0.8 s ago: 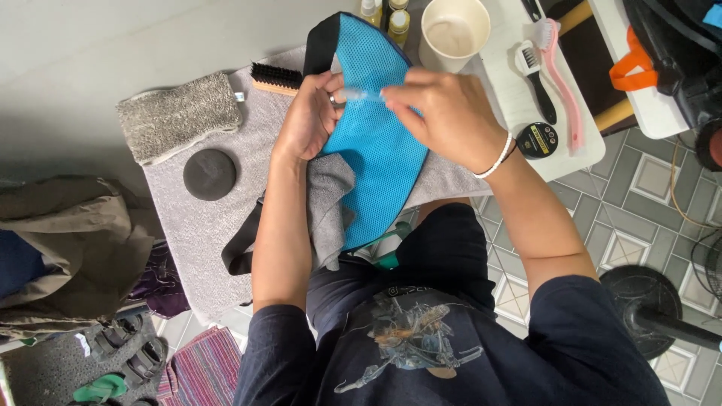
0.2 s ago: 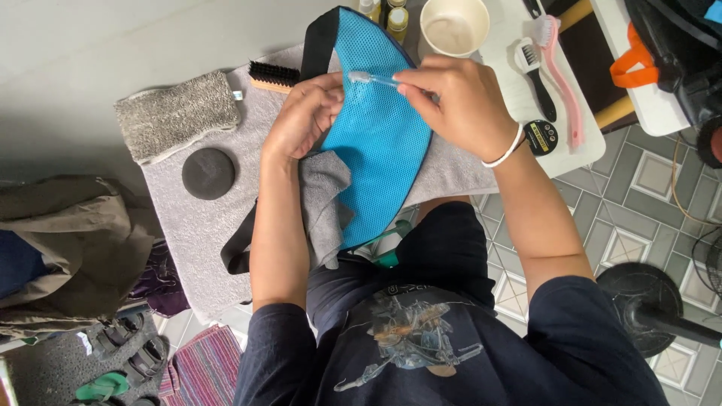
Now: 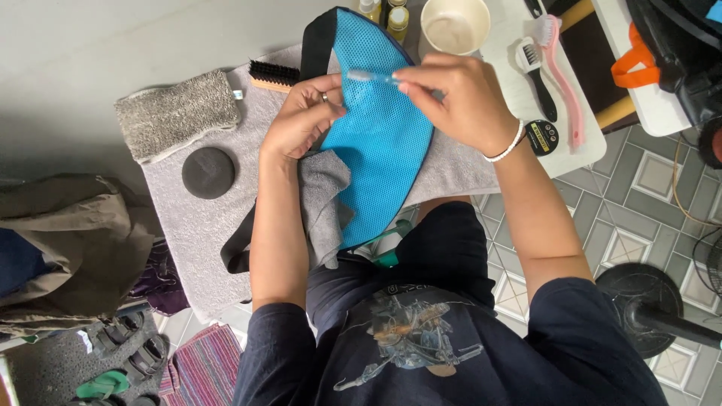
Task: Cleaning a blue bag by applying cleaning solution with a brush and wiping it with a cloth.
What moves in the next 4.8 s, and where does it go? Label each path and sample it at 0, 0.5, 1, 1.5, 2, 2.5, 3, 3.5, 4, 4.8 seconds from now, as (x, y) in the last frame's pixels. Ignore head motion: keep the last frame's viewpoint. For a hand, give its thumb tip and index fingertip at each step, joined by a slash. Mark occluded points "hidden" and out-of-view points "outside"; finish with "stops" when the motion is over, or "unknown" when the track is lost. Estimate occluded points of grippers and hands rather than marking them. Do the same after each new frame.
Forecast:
clear blue toothbrush: (391, 79) (415, 80) (471, 31) (436, 62) (389, 98) (395, 84) (394, 102) (383, 99) (372, 113) (469, 35)
left hand: (342, 112)/(357, 79) (323, 83)/(358, 79) (334, 80)/(352, 83) (330, 77)/(357, 72) (324, 74)/(356, 73) (324, 76)/(354, 81) (324, 76)/(355, 75) (321, 75)/(356, 66) (320, 73)/(357, 74) (336, 80)/(351, 70)
right hand: (402, 89)/(394, 82) (431, 83)/(422, 75) (478, 28)/(481, 27) (449, 71)/(441, 59) (401, 99)/(391, 95) (403, 92)/(397, 82) (401, 112)/(394, 100) (389, 112)/(382, 102) (383, 115)/(376, 104) (475, 31)/(478, 32)

